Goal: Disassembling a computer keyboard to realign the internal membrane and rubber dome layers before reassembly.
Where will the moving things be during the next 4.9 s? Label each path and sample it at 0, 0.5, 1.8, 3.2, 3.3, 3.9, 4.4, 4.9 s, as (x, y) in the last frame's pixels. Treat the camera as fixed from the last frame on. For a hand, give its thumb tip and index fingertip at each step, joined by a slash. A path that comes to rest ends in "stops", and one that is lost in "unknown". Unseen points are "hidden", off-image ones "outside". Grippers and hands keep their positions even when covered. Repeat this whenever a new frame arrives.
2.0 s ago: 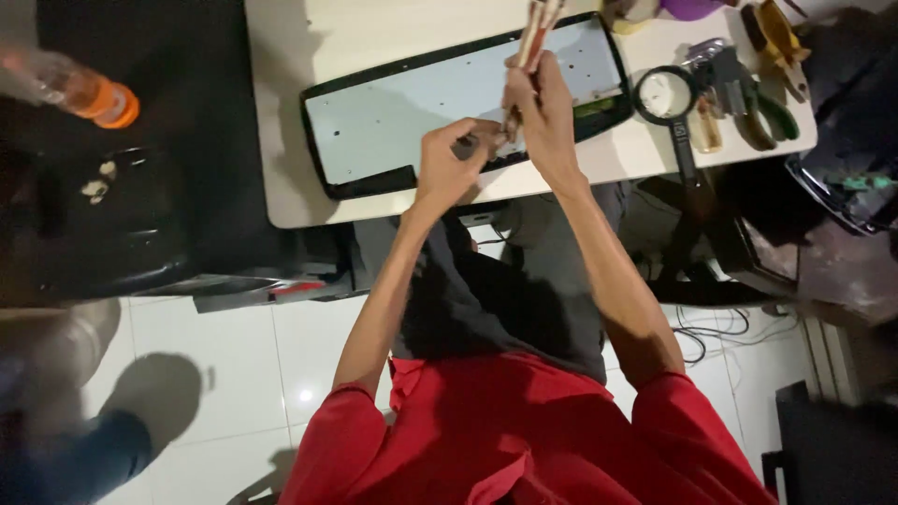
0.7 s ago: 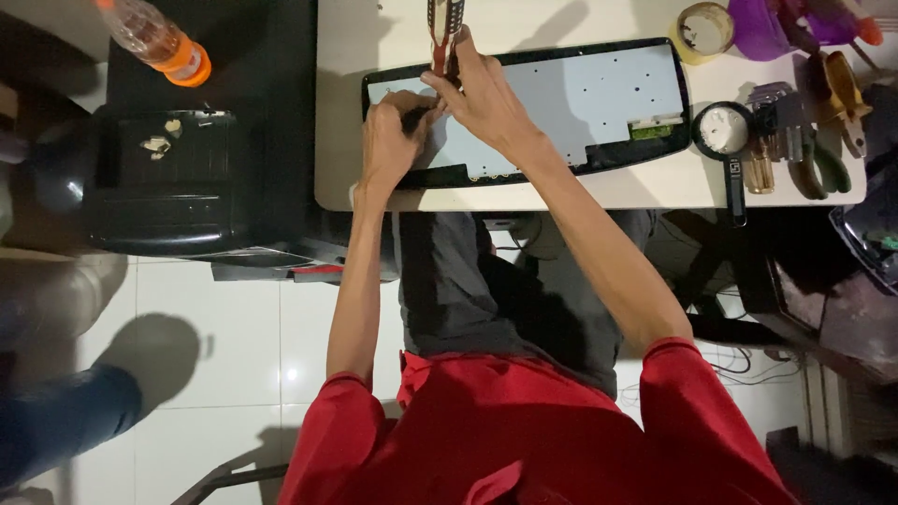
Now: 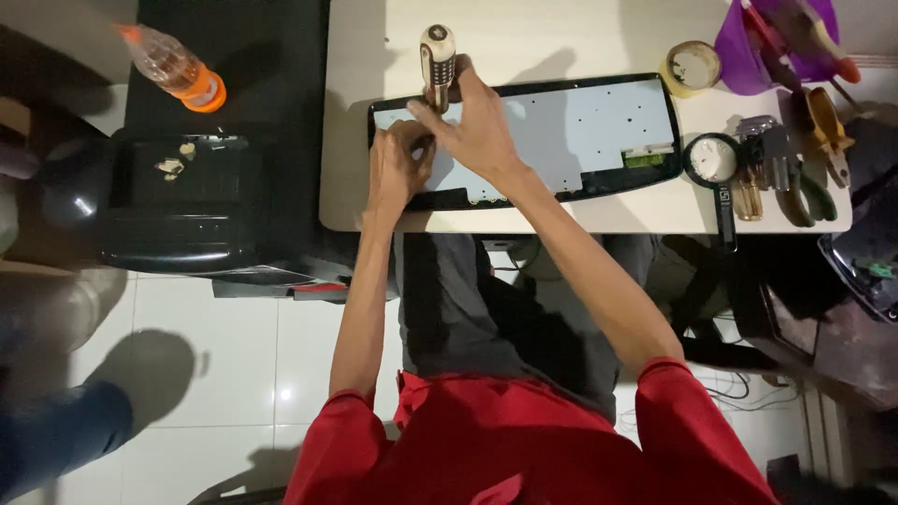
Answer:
screwdriver with stars-and-stripes handle: (439, 77) (446, 60) (434, 67) (429, 81) (427, 81) (422, 80) (433, 67) (438, 76)
right hand: (411, 109)/(432, 80) (427, 55)/(433, 19) (422, 46)/(414, 50) (383, 44)/(420, 96) (388, 47)/(417, 95) (415, 29)/(409, 51) (417, 40)/(407, 26) (416, 31)/(437, 61)

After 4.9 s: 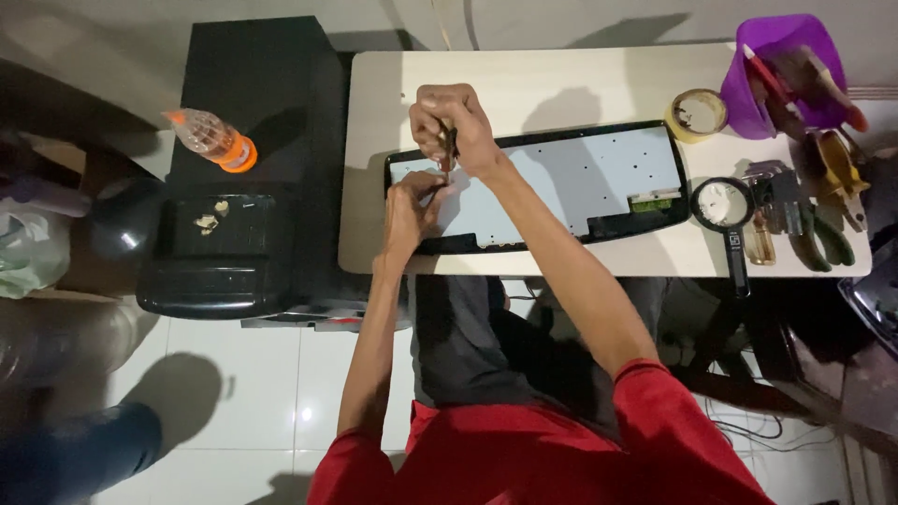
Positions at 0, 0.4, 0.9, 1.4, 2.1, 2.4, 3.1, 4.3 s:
screwdriver with stars-and-stripes handle: (446, 140) (444, 138) (441, 130) (442, 138) (441, 138) (446, 131) (450, 131) (560, 113)
left hand: (444, 197)/(441, 184) (441, 194)/(439, 174) (440, 197)/(437, 179) (447, 192)/(440, 185) (445, 194)/(436, 188) (455, 190)/(440, 186) (443, 192)/(442, 186) (508, 186)/(501, 176)
right hand: (427, 105)/(445, 128) (430, 116)/(422, 117) (407, 127)/(416, 101) (425, 121)/(409, 97) (419, 148)/(429, 124) (432, 151)/(448, 99) (440, 161)/(448, 126) (513, 144)/(538, 112)

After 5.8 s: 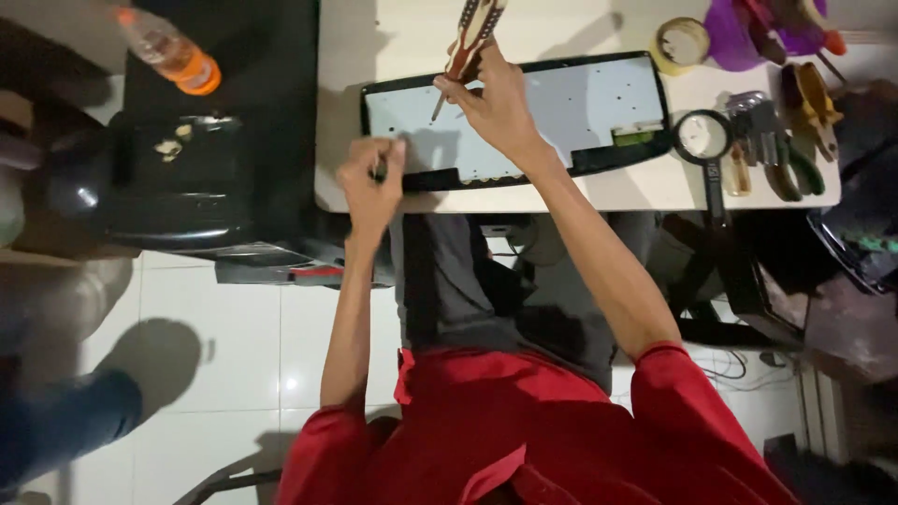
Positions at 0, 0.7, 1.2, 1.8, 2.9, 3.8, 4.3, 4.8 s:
screwdriver with stars-and-stripes handle: (466, 49) (377, 40) (374, 40) (376, 43) (345, 12) (346, 12) (335, 5) (346, 42)
left hand: (401, 150)/(397, 153) (379, 121)/(374, 105) (383, 120)/(378, 104) (377, 111)/(374, 96) (378, 103)/(371, 88) (378, 103)/(368, 93) (355, 94)/(371, 89) (385, 96)/(376, 94)
right hand: (437, 82)/(451, 54) (365, 69)/(373, 54) (364, 74)/(371, 54) (362, 75)/(378, 57) outside/(321, 3) outside/(321, 6) (305, 5)/outside outside/(334, 36)

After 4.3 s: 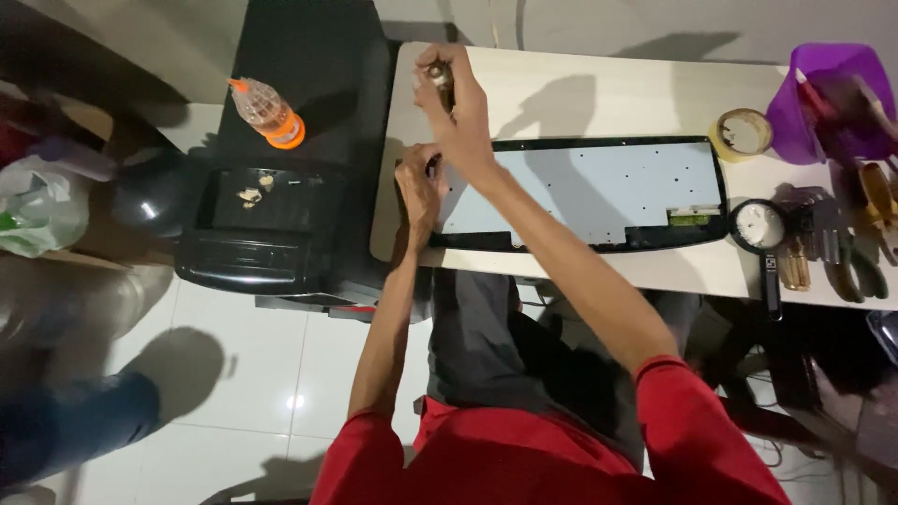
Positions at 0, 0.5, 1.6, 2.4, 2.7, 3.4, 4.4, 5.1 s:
screwdriver with stars-and-stripes handle: (443, 88) (445, 119) (444, 96) (439, 110) (440, 106) (442, 103) (447, 99) (456, 97)
left hand: (432, 155)/(446, 151) (458, 160)/(450, 157) (436, 157)/(445, 149) (454, 156)/(443, 157) (453, 156)/(444, 152) (454, 159)/(441, 161) (453, 156)/(440, 155) (458, 152)/(436, 158)
right hand: (416, 84)/(420, 65) (428, 80)/(435, 112) (417, 90)/(423, 76) (410, 103)/(410, 76) (435, 94)/(421, 57) (414, 113)/(432, 48) (442, 136)/(452, 110) (446, 136)/(448, 114)

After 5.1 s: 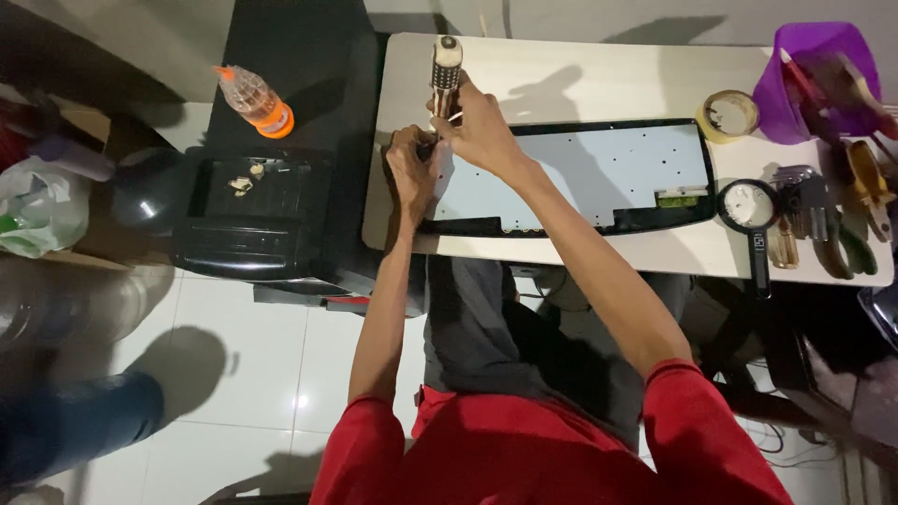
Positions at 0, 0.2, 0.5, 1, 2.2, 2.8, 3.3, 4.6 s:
screwdriver with stars-and-stripes handle: (445, 80) (446, 88) (455, 82) (465, 94) (630, 128) (653, 117) (484, 131) (440, 143)
left hand: (449, 138)/(427, 145) (444, 146)/(434, 143) (444, 152)/(434, 137) (431, 151)/(433, 146) (745, 208)/(733, 201) (748, 229)/(755, 209) (414, 213)/(415, 200) (433, 209)/(433, 194)
right hand: (436, 121)/(437, 98) (428, 126)/(437, 118) (440, 120)/(442, 90) (445, 127)/(459, 112) (626, 139)/(607, 139) (646, 134)/(631, 122) (464, 159)/(467, 130) (422, 180)/(432, 150)

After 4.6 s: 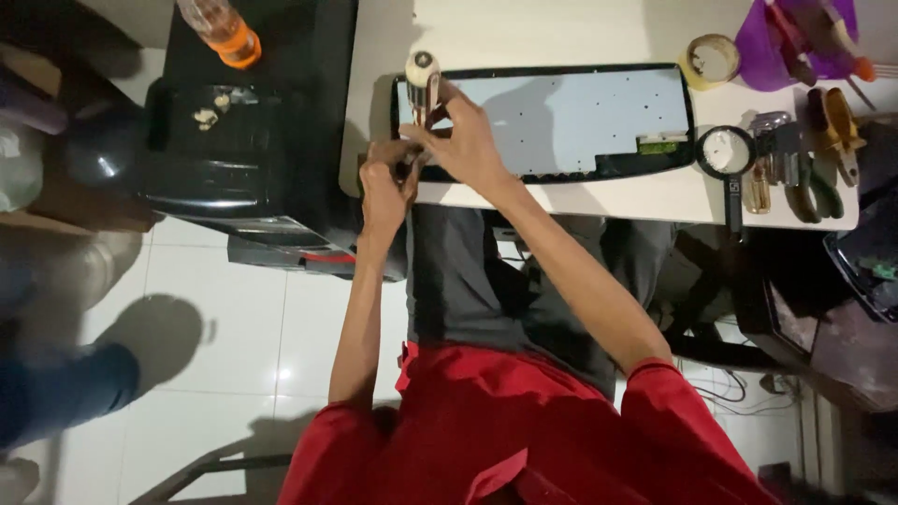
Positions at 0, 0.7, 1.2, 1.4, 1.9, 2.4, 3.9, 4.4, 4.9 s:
screwdriver with stars-and-stripes handle: (422, 90) (403, 92) (410, 85) (413, 92) (406, 93) (410, 96) (412, 81) (401, 80) (399, 94)
right hand: (404, 131)/(413, 97) (384, 81)/(374, 68) (395, 64)/(388, 76) (399, 56)/(386, 78) (399, 72)/(381, 90) (386, 53)/(384, 109) (389, 66)/(382, 61) (382, 65)/(370, 60) (378, 75)/(373, 93)

